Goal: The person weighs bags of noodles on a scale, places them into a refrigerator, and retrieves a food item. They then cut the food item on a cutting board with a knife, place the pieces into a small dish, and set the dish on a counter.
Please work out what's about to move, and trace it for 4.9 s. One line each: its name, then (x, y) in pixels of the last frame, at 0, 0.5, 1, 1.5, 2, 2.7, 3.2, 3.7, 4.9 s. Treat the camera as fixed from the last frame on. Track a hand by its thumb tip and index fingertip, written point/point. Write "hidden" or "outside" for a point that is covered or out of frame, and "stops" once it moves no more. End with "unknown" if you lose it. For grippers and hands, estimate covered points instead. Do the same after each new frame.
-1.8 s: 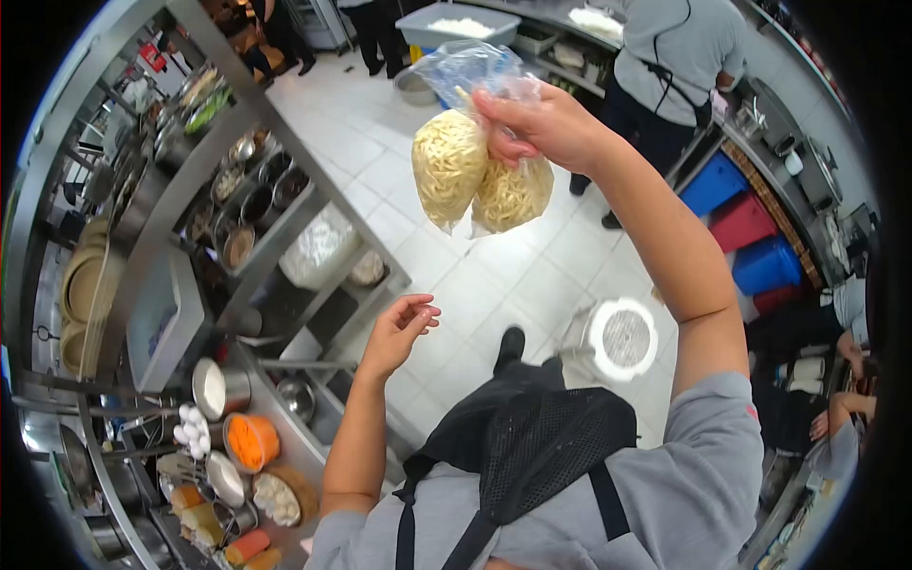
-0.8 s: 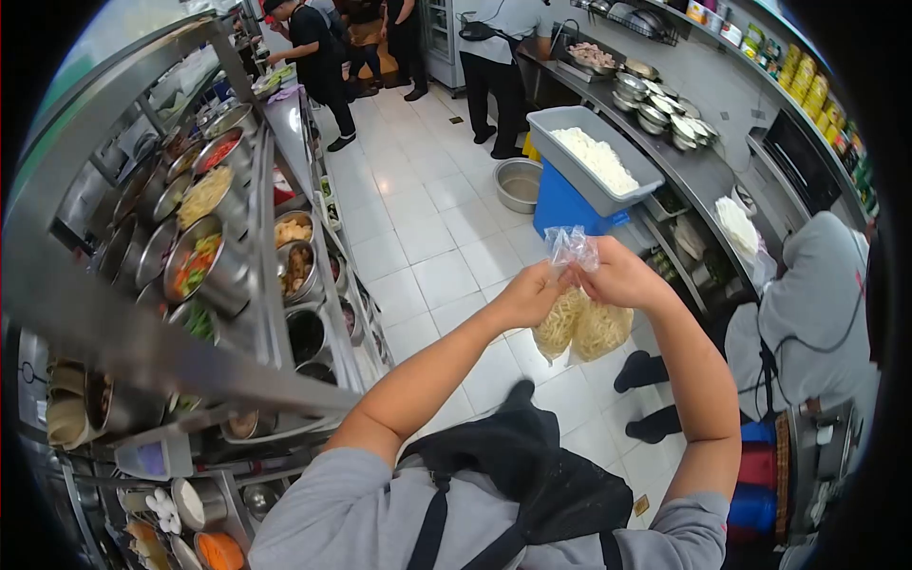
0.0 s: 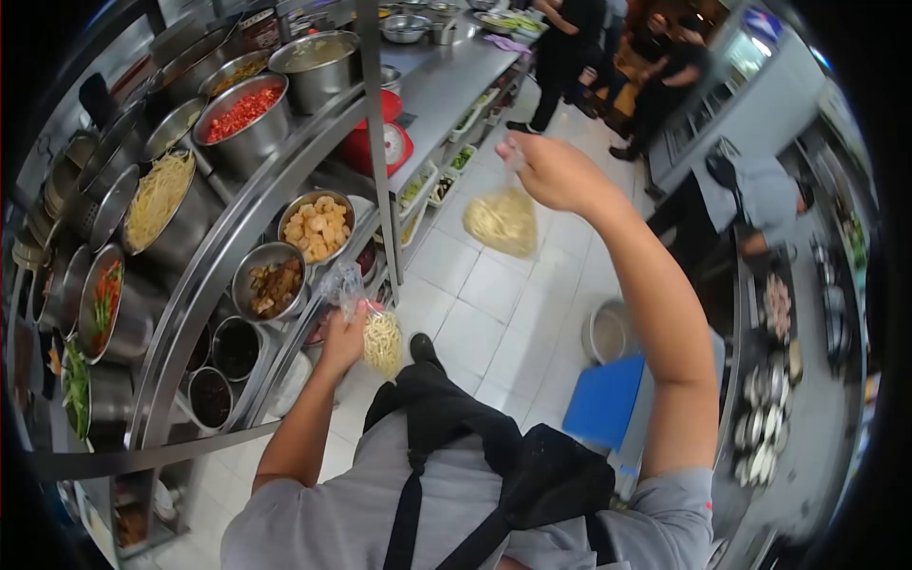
clear plastic bag of noodles: (379, 339) (406, 247) (454, 211) (453, 217) (442, 208) (382, 89) (379, 93) (380, 93) (629, 148)
clear plastic bag of noodles: (502, 219) (377, 94) (368, 95) (365, 90) (364, 91) (468, 33) (514, 51) (511, 57) (648, 157)
left hand: (364, 298)/(378, 307) (379, 221)/(388, 228) (414, 205)/(422, 207) (413, 214)/(421, 214) (401, 200)/(412, 202) (364, 78)/(357, 71) (373, 72)/(344, 78) (367, 65)/(355, 82) (649, 132)/(644, 144)
right hand: (507, 145)/(515, 154) (367, 80)/(356, 81) (373, 100)/(355, 93) (375, 97)/(350, 85) (377, 101)/(347, 82) (466, 5)/(457, 16) (514, 21)/(509, 31) (510, 26)/(504, 36) (632, 111)/(625, 117)

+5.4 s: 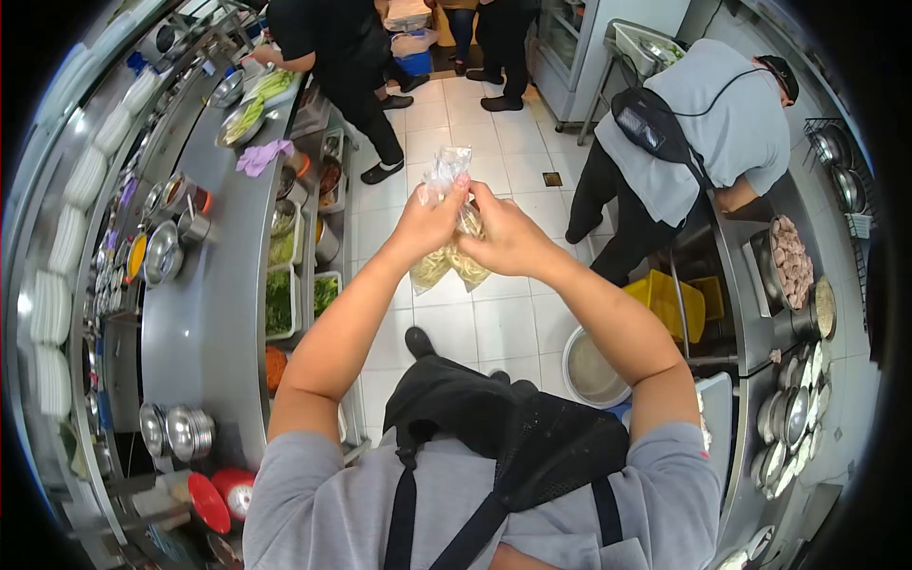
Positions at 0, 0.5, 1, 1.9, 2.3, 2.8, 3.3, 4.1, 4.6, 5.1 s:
clear plastic bag of noodles: (432, 262) (423, 145) (459, 58) (440, 15) (463, 8) (479, 6) (469, 3) outside outside (482, 3)
clear plastic bag of noodles: (472, 256) (458, 151) (490, 86) (439, 25) (477, 15) (501, 10) outside (497, 9) outside (501, 6)
left hand: (462, 170)/(467, 189) (465, 85)/(469, 97) (512, 61)/(508, 56) (416, 22)/(445, 23) (463, 7)/(469, 17) outside/(475, 1) outside outside outside outside
right hand: (465, 231)/(467, 188) (453, 123)/(462, 108) (473, 82)/(473, 65) (449, 12)/(451, 11) (479, 2)/(479, 7) outside outside outside/(492, 1) stops

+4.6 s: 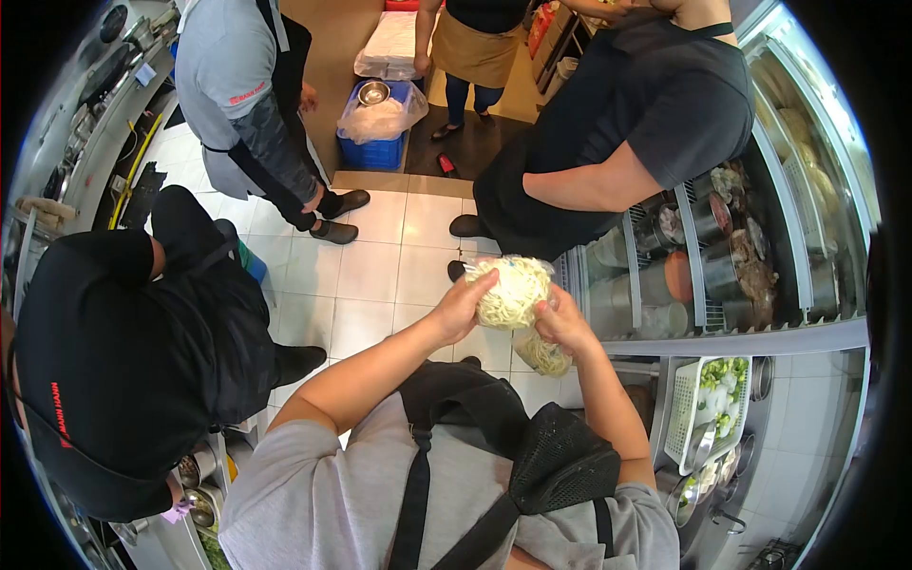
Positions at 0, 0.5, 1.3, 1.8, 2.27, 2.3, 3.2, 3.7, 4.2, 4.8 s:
clear plastic bag of noodles: (510, 292) (494, 303) (509, 300) (494, 280) (494, 293) (495, 294) (573, 249) (599, 274) (638, 276) (642, 272)
clear plastic bag of noodles: (543, 351) (532, 351) (527, 299) (523, 265) (526, 271) (526, 272) (532, 282) (605, 294) (639, 293) (641, 287)
left hand: (497, 267)/(510, 264) (490, 287)/(494, 275) (481, 273)/(506, 293) (476, 263)/(502, 267) (486, 280)/(502, 264) (487, 281)/(502, 263) (508, 249)/(526, 256) (591, 273)/(589, 253) (643, 272)/(635, 248) (645, 264)/(646, 252)
right hand: (536, 292)/(527, 290) (524, 284)/(523, 290) (425, 353)/(412, 315) (488, 322)/(477, 303) (504, 282)/(509, 268) (506, 279)/(511, 263) (574, 269)/(590, 231) (616, 270)/(632, 234) (652, 269)/(655, 247) (658, 262)/(657, 254)

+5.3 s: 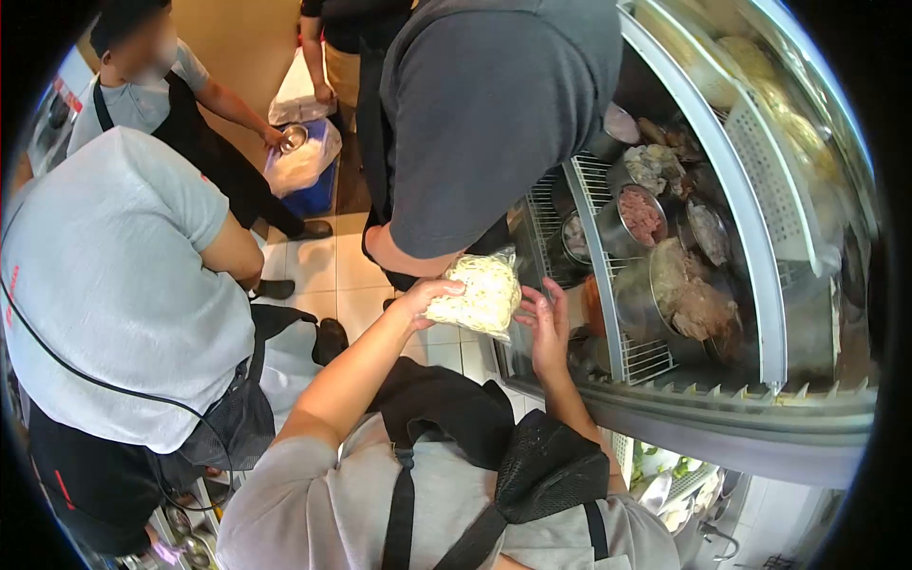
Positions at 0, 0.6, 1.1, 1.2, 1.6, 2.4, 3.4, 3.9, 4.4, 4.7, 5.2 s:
clear plastic bag of noodles: (476, 294) (468, 300) (418, 308) (408, 313) (372, 340) (375, 277) (395, 112) (395, 77) (477, 12) outside (642, 48)
clear plastic bag of noodles: (482, 312) (476, 318) (418, 326) (407, 330) (402, 313) (390, 279) (390, 117) (422, 75) (474, 17) outside (646, 60)
glass refrigerator door: (705, 228) (705, 228) (705, 228) (705, 228) (723, 226) (699, 197) (705, 286) (663, 194) outside outside outside
left hand: (460, 282)/(482, 270) (449, 286)/(473, 285) (399, 295)/(441, 263) (386, 297)/(426, 275) (352, 329)/(368, 312) (348, 268)/(377, 258) (380, 90)/(408, 105) (388, 55)/(420, 71) outside outside (610, 2)/(661, 32)
right hand: (543, 295)/(545, 276) (549, 284)/(562, 267) (519, 143)/(537, 130) (512, 103)/(523, 88) (525, 57)/(533, 49) (527, 54)/(536, 56) (529, 54)/(537, 59) (363, 39)/(374, 27) (165, 265)/(171, 207) (92, 319)/(111, 408) (155, 505)/(168, 519)

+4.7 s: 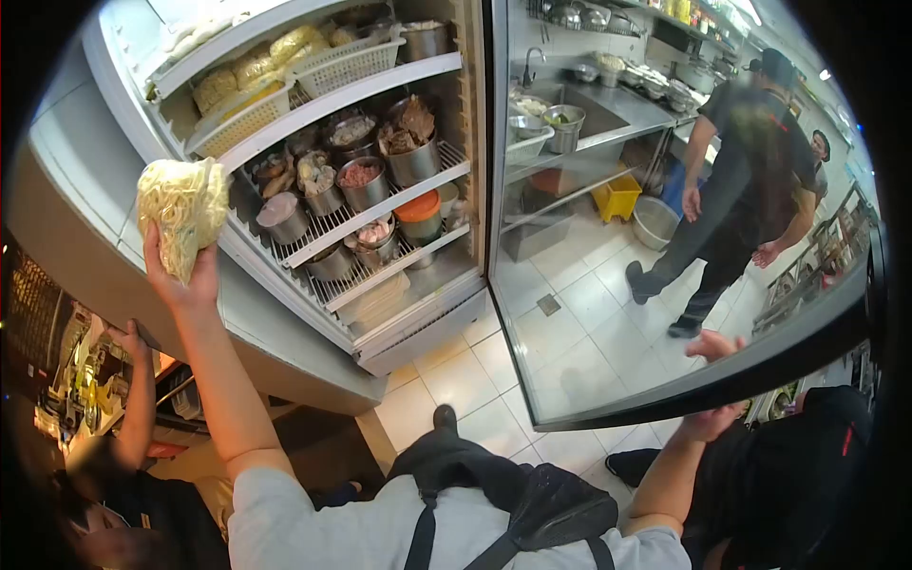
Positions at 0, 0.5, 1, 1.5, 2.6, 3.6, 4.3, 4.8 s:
clear plastic bag of noodles: (182, 208) (294, 121) (277, 55) (260, 56) (328, 39) (358, 29) (348, 30) (348, 30)
clear plastic bag of noodles: (201, 208) (312, 118) (289, 43) hidden (332, 19) (363, 13) (354, 18) (354, 18)
glass refrigerator door: (663, 207) (653, 175) (622, 146) (627, 147) (634, 166) (639, 166) (651, 130) (639, 128)
left hand: (149, 224)/(163, 196) (257, 133)/(274, 110) (258, 47)/(253, 48) (246, 41)/(224, 45) (303, 43)/(317, 28) (327, 29)/(350, 7) (449, 259)/(455, 241) (467, 348)/(478, 325)
right hand: (726, 412)/(738, 329) (759, 324)/(758, 319) (768, 306)/(765, 301) (770, 310)/(767, 308) (769, 330)/(762, 323) (765, 333)/(762, 324) (749, 299)/(719, 289) (637, 318)/(615, 316)

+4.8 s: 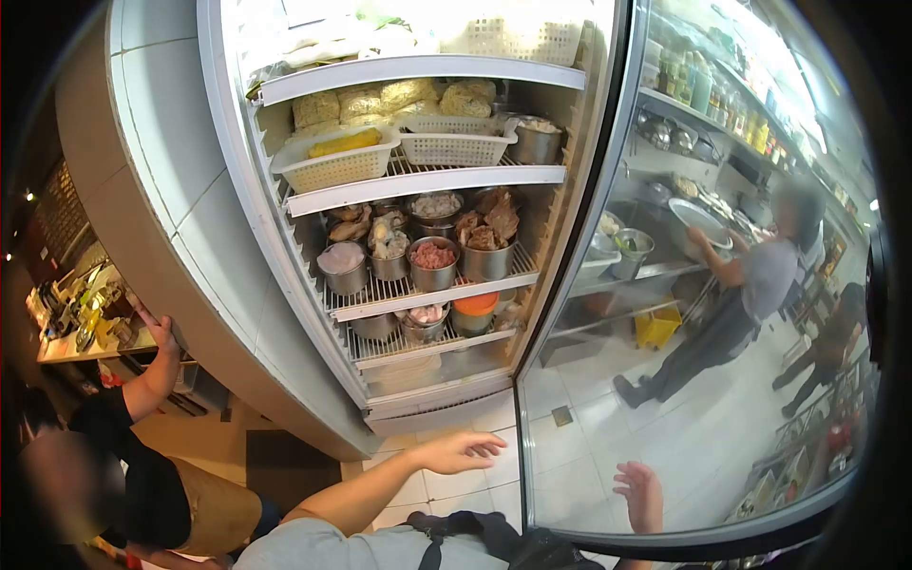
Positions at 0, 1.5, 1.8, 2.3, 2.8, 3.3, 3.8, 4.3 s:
glass refrigerator door: (705, 285) (670, 182) stops
left hand: (488, 464)/(504, 444) (492, 99)/(503, 96) (478, 108)/(470, 97) (467, 106)/(462, 93) (466, 108)/(460, 98) (471, 103)/(459, 91) (460, 301)/(491, 270) (464, 419)/(464, 414)
right hand: (648, 474)/(629, 465) (514, 111)/(515, 110) (515, 104)/(516, 101) (516, 92)/(513, 83) (524, 102)/(521, 98) (519, 98)/(522, 94) (754, 275)/(759, 264) (845, 330)/(827, 322)

